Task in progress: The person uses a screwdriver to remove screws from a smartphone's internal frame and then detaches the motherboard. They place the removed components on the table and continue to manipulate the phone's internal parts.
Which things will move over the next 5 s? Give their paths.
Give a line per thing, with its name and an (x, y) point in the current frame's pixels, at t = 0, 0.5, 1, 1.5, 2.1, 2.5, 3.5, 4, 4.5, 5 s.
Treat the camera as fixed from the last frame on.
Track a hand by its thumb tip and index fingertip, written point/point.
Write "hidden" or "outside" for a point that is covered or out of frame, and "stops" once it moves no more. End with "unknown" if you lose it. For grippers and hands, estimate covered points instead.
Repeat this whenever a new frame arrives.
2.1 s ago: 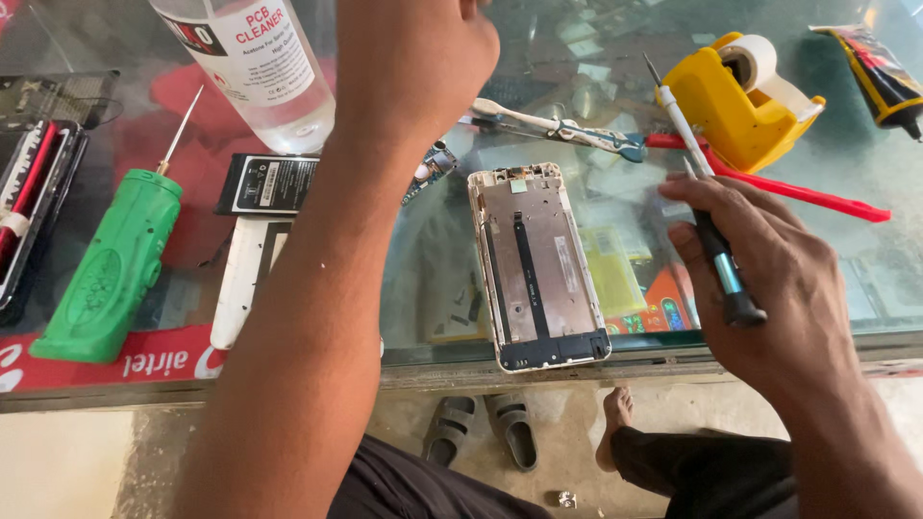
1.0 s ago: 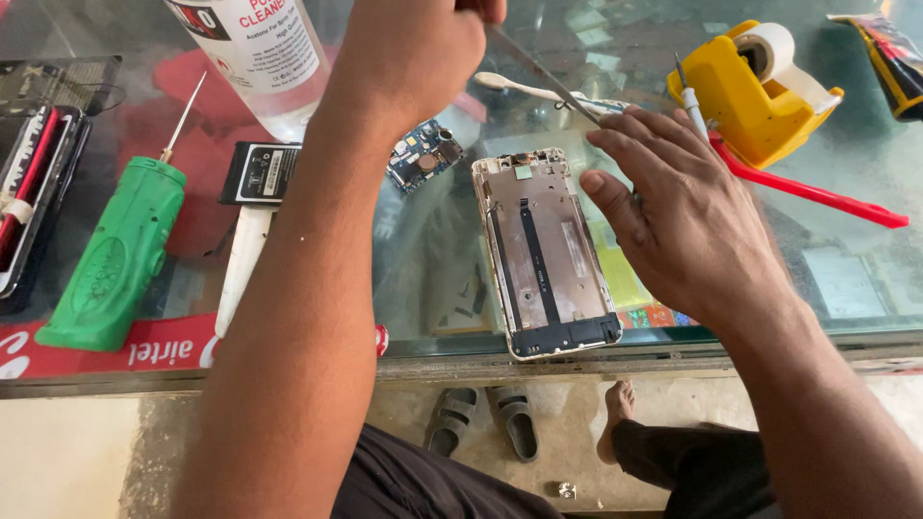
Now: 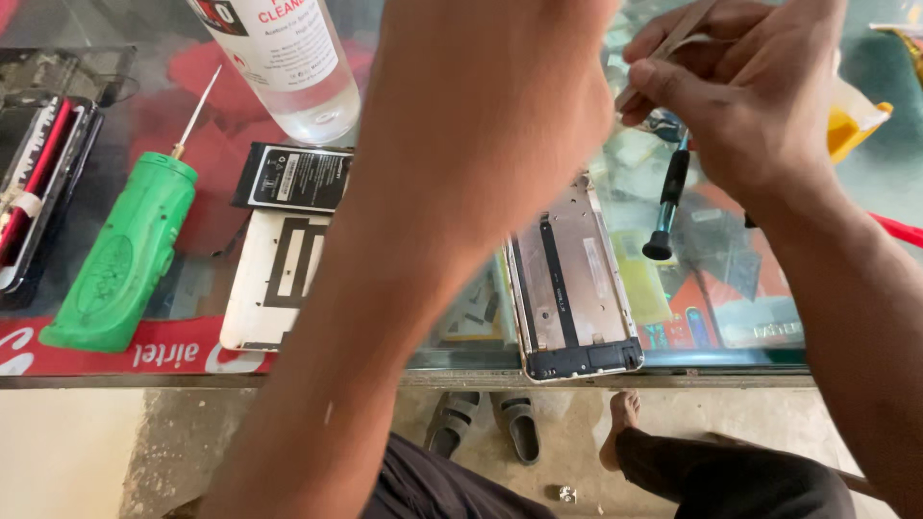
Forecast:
metal tweezers: (668, 48) (644, 74) (652, 94) (645, 95) (648, 93) (630, 95) (629, 100) (630, 99) (604, 122) (595, 111)
opened smartphone frame: (571, 277) (571, 296) (560, 329) (565, 323) (570, 319) (569, 315) (575, 310) (576, 302) (552, 295) (544, 287)
left hand: (567, 40)/(591, 14) (604, 408)/(561, 359) (550, 420)/(549, 409) (557, 412)/(554, 404) (556, 414)/(552, 392) (556, 415)/(552, 394) (590, 426)/(560, 378) (607, 413)/(554, 364) (606, 359)/(523, 279) (600, 326)/(535, 282)
right hand: (638, 43)/(643, 48) (634, 69)/(639, 64) (634, 95)/(626, 97) (626, 97)/(627, 88) (636, 80)/(634, 84) (614, 89)/(613, 84) (622, 109)/outside (609, 109)/outside (582, 113)/(578, 112) (574, 112)/(571, 106)

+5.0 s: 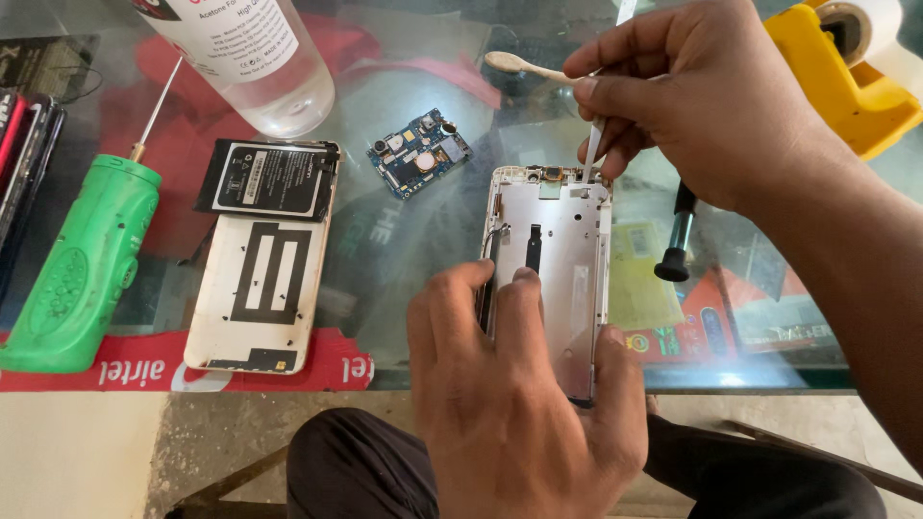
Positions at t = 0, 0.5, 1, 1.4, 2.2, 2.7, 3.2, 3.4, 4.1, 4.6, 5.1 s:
metal tweezers: (604, 89) (597, 98) (651, 270) (693, 407) (644, 435) (628, 437) (613, 464) (606, 466) (602, 458) (687, 457) (670, 372)
opened smartphone frame: (544, 288) (548, 295) (510, 287) (503, 292) (510, 287) (512, 283) (506, 283) (504, 280) (499, 269) (496, 270) (498, 278)
left hand: (603, 335)/(532, 285) (521, 317)/(496, 271) (521, 347)/(481, 249) (508, 348)/(471, 245) (532, 351)/(493, 247) (526, 350)/(504, 258) (512, 343)/(496, 256) (513, 336)/(498, 262) (501, 326)/(489, 249) (522, 316)/(470, 207) (527, 330)/(475, 225)
right hand: (581, 91)/(577, 84) (587, 73)/(584, 53) (750, 235)/(778, 188) (693, 445)/(679, 403) (598, 435)/(597, 397) (588, 414)/(573, 377) (580, 357)/(565, 361) (567, 353)/(559, 361) (560, 355)/(546, 358) (582, 353)/(584, 337) (596, 314)/(636, 314)

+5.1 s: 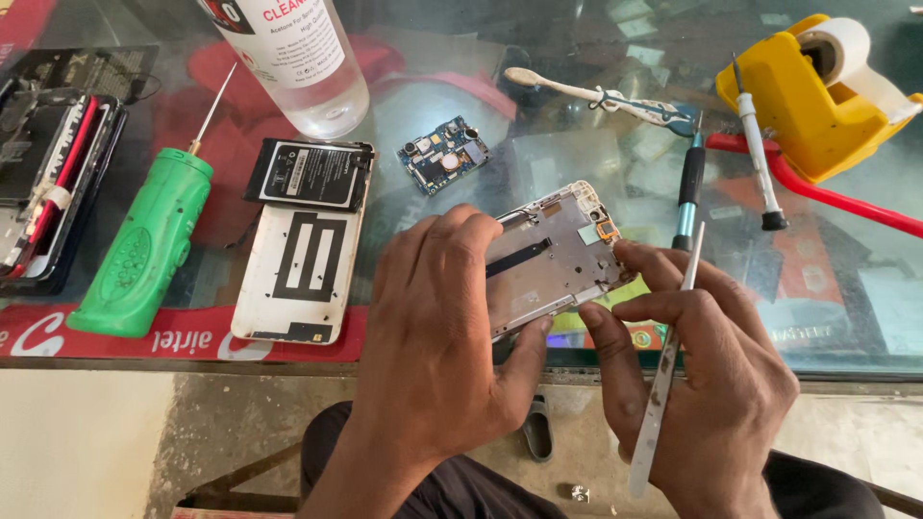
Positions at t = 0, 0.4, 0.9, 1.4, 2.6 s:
metal tweezers: (668, 360) (778, 255) (780, 269) (812, 260) (805, 264)
opened smartphone frame: (512, 271) (518, 268) (530, 277) (541, 293) (533, 295)
left hand: (537, 321)/(494, 222) (538, 320)/(496, 225) (553, 331)/(504, 248) (558, 351)/(506, 276) (567, 344)/(500, 233)
right hand: (600, 308)/(637, 308) (752, 185)/(697, 185) (728, 250)/(711, 235) (770, 254)/(740, 254) (794, 226)/(724, 212)

